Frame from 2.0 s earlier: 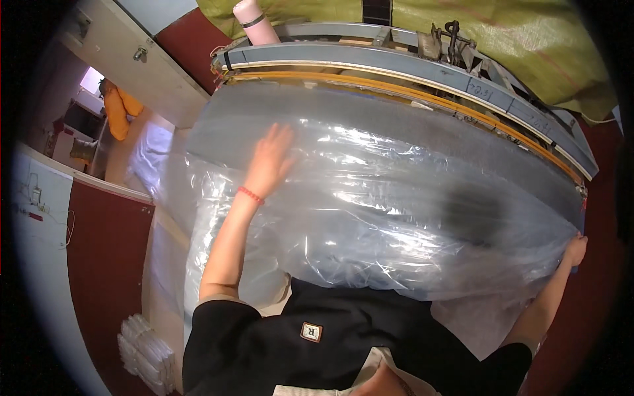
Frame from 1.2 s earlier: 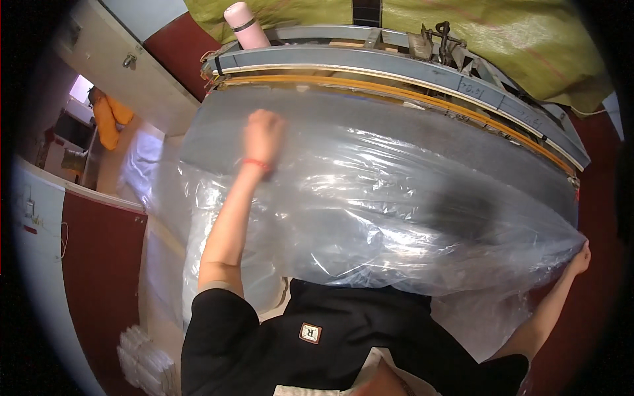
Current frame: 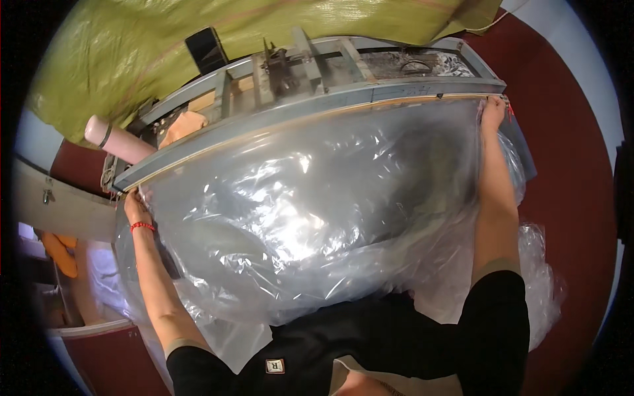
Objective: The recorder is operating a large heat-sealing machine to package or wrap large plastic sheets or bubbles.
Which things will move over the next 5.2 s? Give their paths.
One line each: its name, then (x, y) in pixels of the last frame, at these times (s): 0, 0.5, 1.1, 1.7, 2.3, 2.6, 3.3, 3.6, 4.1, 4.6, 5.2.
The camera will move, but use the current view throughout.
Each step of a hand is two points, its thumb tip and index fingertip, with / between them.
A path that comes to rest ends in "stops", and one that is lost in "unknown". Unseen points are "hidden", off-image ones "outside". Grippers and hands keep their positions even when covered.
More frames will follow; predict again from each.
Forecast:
large clear plastic sheet: (317, 213) (320, 241) (277, 304) (262, 234) (319, 229) (384, 212) (373, 229) (315, 263) (295, 237) (306, 243) (332, 235)
left hand: (132, 188)/(138, 188) (170, 204)/(178, 207) (191, 251)/(191, 248) (181, 249)/(159, 234) (150, 217)/(139, 207) (372, 178)/(379, 170) (361, 308)/(371, 300) (149, 315)/(151, 308) (153, 272)/(139, 255) (207, 221)/(197, 198) (193, 176)/(190, 176)
right hand: (488, 95)/(487, 96) (545, 155)/(554, 159) (212, 249)/(206, 235) (392, 86)/(385, 82) (506, 131)/(505, 126) (508, 128)/(505, 130) (512, 131)/(509, 129) (508, 127)/(506, 129) (519, 137)/(518, 137) (524, 140)/(525, 139) (555, 155)/(552, 149)

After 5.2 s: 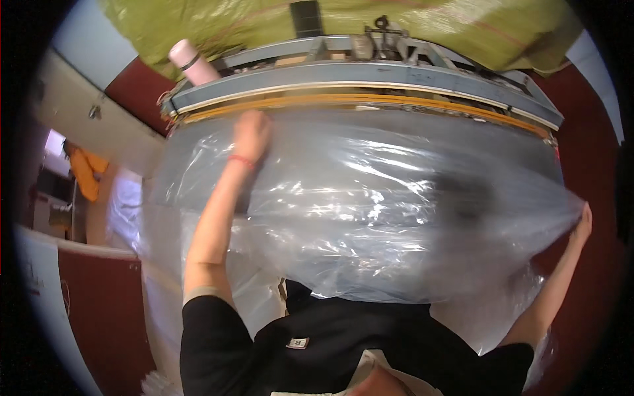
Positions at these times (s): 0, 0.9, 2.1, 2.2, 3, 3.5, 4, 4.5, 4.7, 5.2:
large clear plastic sheet: (381, 213) (393, 183) (414, 202) (412, 203) (374, 183) (376, 184) (328, 209) (326, 200) (358, 214) (375, 215)
left hand: (267, 122)/(264, 121) (217, 109)/(220, 113) (202, 142)/(202, 141) (199, 146)/(199, 143) (194, 136)/(194, 132) (197, 135)/(197, 132) (201, 161)/(200, 157) (203, 206)/(196, 190) (246, 254)/(243, 235) (267, 204)/(272, 198)
right hand: (586, 206)/(585, 201) (544, 135)/(541, 137) (565, 152)/(570, 153) (563, 146)/(568, 147) (521, 123)/(527, 128) (530, 128)/(530, 129) (410, 126)/(408, 100) (444, 139)/(449, 143) (497, 165)/(500, 168) (507, 171)/(509, 174)

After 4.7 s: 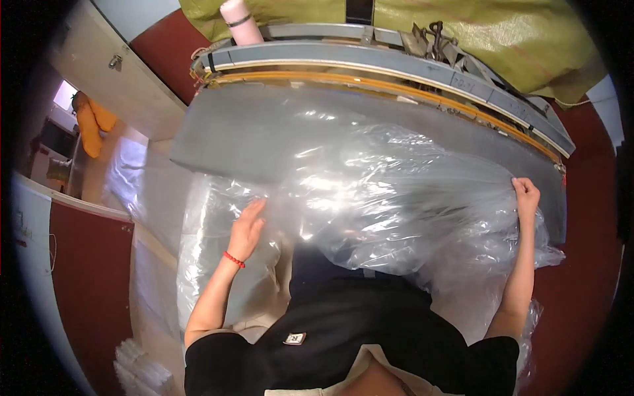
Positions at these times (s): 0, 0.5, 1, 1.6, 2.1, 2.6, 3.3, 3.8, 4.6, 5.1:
large clear plastic sheet: (386, 198) (405, 200) (390, 185) (389, 183) (392, 172) (395, 172) (372, 206) (383, 230) (354, 176) (350, 167)
left hand: (262, 222)/(263, 203) (309, 169)/(317, 162) (263, 132)/(259, 134) (285, 97)/(278, 95) (268, 71)/(268, 76) (251, 80)/(252, 81) (317, 128)/(315, 125) (388, 186)/(396, 172) (190, 101)/(174, 89) (207, 114)/(199, 110)
right hand: (514, 178)/(516, 182) (522, 186)/(523, 189) (521, 189)/(523, 193) (524, 187)/(525, 192) (517, 135)/(516, 137) (517, 131)/(516, 135) (495, 280)/(500, 281) (380, 131)/(380, 108) (562, 196)/(561, 199) (559, 190)/(563, 196)

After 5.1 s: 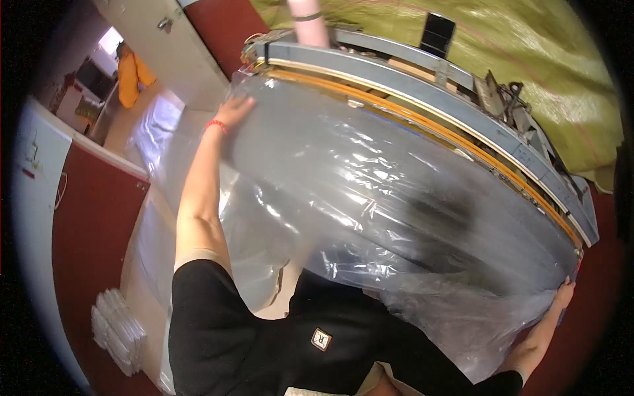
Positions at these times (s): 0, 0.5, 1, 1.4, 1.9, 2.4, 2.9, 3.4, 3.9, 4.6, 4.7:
large clear plastic sheet: (386, 203) (342, 197) (257, 234) (181, 276) (251, 237) (335, 214) (448, 271) (476, 293) (481, 289) (446, 275) (438, 265)
left hand: (252, 103)/(244, 96) (214, 196)/(214, 197) (152, 186)/(150, 183) (61, 197)/(65, 187) (157, 195)/(162, 185) (217, 297)/(223, 278) (474, 192)/(477, 155) (520, 220)/(519, 218) (416, 229)/(415, 227) (400, 157)/(398, 161) (403, 151)/(397, 149)
right hand: (571, 275)/(572, 280) (578, 247)/(582, 246) (382, 171)/(377, 156) (293, 334)/(270, 321) (474, 131)/(486, 103) (504, 193)/(500, 181) (523, 281)/(528, 272) (524, 241)/(541, 225) (563, 283)/(562, 287) (565, 301)/(564, 302) (568, 305)/(568, 304)

